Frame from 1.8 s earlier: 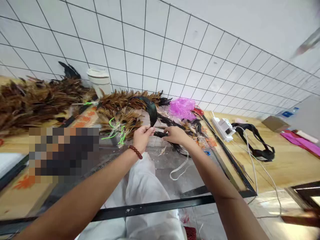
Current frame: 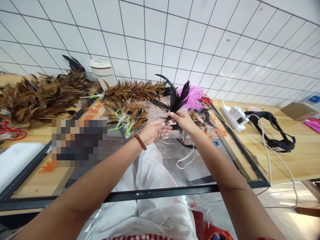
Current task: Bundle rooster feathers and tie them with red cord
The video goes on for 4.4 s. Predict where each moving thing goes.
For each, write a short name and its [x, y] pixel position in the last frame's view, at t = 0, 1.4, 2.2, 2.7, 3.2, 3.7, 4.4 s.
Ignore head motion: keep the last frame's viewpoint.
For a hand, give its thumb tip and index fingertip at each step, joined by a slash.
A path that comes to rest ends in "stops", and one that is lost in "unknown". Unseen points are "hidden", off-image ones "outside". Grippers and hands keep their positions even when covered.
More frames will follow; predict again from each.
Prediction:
bunch of black rooster feathers: [176, 100] [168, 100] [151, 97] [160, 97] [159, 95] [154, 96] [159, 95]
single black feather: [186, 145] [186, 145] [186, 145] [186, 145] [190, 146] [186, 102] [161, 91]
left hand: [167, 123]/[169, 124] [168, 124]/[163, 127] [160, 120]/[161, 121] [167, 123]/[164, 126] [164, 121]/[164, 123] stops
right hand: [167, 113]/[168, 116] [169, 112]/[175, 112] [184, 111]/[183, 111] [175, 104]/[179, 106] [178, 139]/[182, 136] [191, 99]/[188, 98] [165, 126]/[161, 124]

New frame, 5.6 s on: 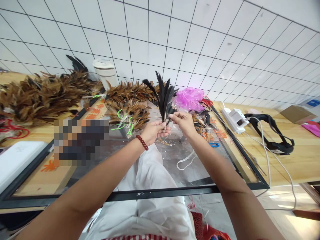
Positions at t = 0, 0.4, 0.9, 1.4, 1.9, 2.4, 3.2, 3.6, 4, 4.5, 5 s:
bunch of black rooster feathers: [164, 99] [163, 97] [156, 98] [166, 99] [147, 102] [143, 103] [145, 102] [145, 101] [145, 102] [159, 102] [156, 99]
single black feather: hidden hidden hidden hidden hidden hidden [186, 101] [185, 97] [189, 97] [179, 100] hidden
dark brown feather: hidden hidden hidden hidden hidden [161, 101] [181, 100] [176, 100] [169, 100] hidden hidden
left hand: [168, 124]/[167, 126] [167, 124]/[167, 125] [165, 121]/[165, 123] [169, 125]/[168, 127] [159, 118]/[160, 120] [158, 117]/[158, 120] [158, 118]/[159, 120] [158, 118]/[159, 121] [158, 117]/[159, 120] [167, 123]/[167, 126] [164, 120]/[163, 122]
right hand: [169, 115]/[172, 118] [174, 113]/[174, 115] [179, 116]/[183, 118] [172, 113]/[175, 115] [179, 108]/[179, 108] [165, 110]/[169, 106] [183, 114]/[184, 111] [181, 109]/[185, 110] [184, 105]/[189, 107] [171, 109]/[173, 110] [175, 125]/[175, 126]

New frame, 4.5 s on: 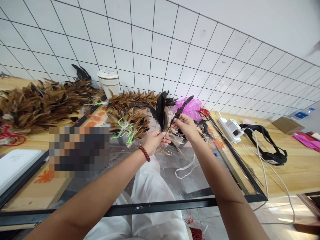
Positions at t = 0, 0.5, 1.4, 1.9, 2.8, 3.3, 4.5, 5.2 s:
bunch of black rooster feathers: [161, 112] [157, 109] [157, 109] [155, 110] [143, 108] [151, 109] [145, 109] [159, 112]
dark brown feather: hidden hidden [175, 105] [160, 102] hidden hidden hidden hidden
left hand: [168, 132]/[167, 135] [164, 129]/[164, 131] [165, 130]/[165, 132] [166, 130]/[166, 132] [157, 125]/[157, 127] [162, 128]/[162, 130] [156, 128]/[159, 128] [167, 133]/[167, 134]
right hand: [172, 119]/[174, 120] [174, 134]/[175, 135] [165, 128]/[169, 131] [165, 139]/[166, 125] [174, 148]/[177, 146] [176, 130]/[178, 130] [176, 135]/[174, 133] [167, 131]/[170, 130]

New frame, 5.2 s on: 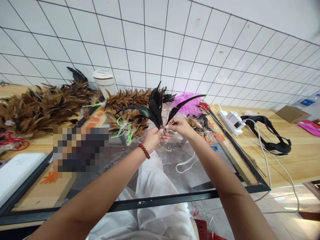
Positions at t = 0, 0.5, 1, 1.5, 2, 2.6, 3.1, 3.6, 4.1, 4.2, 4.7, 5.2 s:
bunch of black rooster feathers: [156, 109] [160, 107] [155, 106] [157, 107] [160, 108] [159, 108] [156, 107] [157, 108] [165, 110] [163, 109] [161, 108] [160, 108]
right hand: [165, 128]/[168, 126] [183, 123]/[185, 124] [192, 113]/[193, 117] [176, 113]/[179, 114] [174, 118]/[172, 118] [185, 128]/[184, 125] [192, 110]/[195, 115] [171, 115]/[174, 117] [173, 115]/[173, 117] [176, 116]/[174, 117] [182, 119]/[180, 120] [185, 116]/[183, 117]

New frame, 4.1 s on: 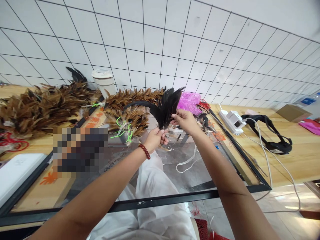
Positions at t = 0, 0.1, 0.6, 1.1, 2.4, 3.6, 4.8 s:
bunch of black rooster feathers: [165, 109] [163, 108] [161, 108] [160, 107] [155, 106] [164, 109] [170, 109]
right hand: [173, 114]/[173, 117] [176, 116]/[174, 117] [182, 119]/[180, 120] [185, 116]/[183, 117] [171, 118]/[174, 119] [173, 110]/[176, 113] [164, 123]/[162, 125]

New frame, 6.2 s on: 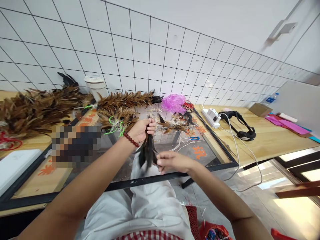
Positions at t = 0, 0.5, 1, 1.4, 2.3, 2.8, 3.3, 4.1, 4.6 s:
bunch of black rooster feathers: [147, 149] [140, 152] [135, 158] [135, 157] [144, 152] [143, 149] [142, 152] stops
blue thread snips: [194, 139] [194, 139] [183, 151] [183, 145] [162, 116] [170, 136] [171, 133] [170, 134] [171, 131]
white cord: [177, 146] [177, 146] [177, 146] [177, 146] [156, 127] [157, 135] stops
left hand: [155, 120]/[153, 122] [159, 128]/[157, 130] [163, 135]/[160, 140] [164, 136]/[161, 141] [157, 125]/[155, 128] [154, 122]/[151, 126] [156, 125]/[154, 130] [157, 127]/[155, 133] [158, 128]/[155, 133]
right hand: [158, 159]/[159, 162] [195, 139]/[194, 136] [191, 153]/[189, 154] [180, 153]/[180, 147] [156, 120]/[161, 122] [167, 130]/[167, 135] [168, 128]/[167, 132] [167, 129]/[166, 134] [171, 126]/[170, 135]

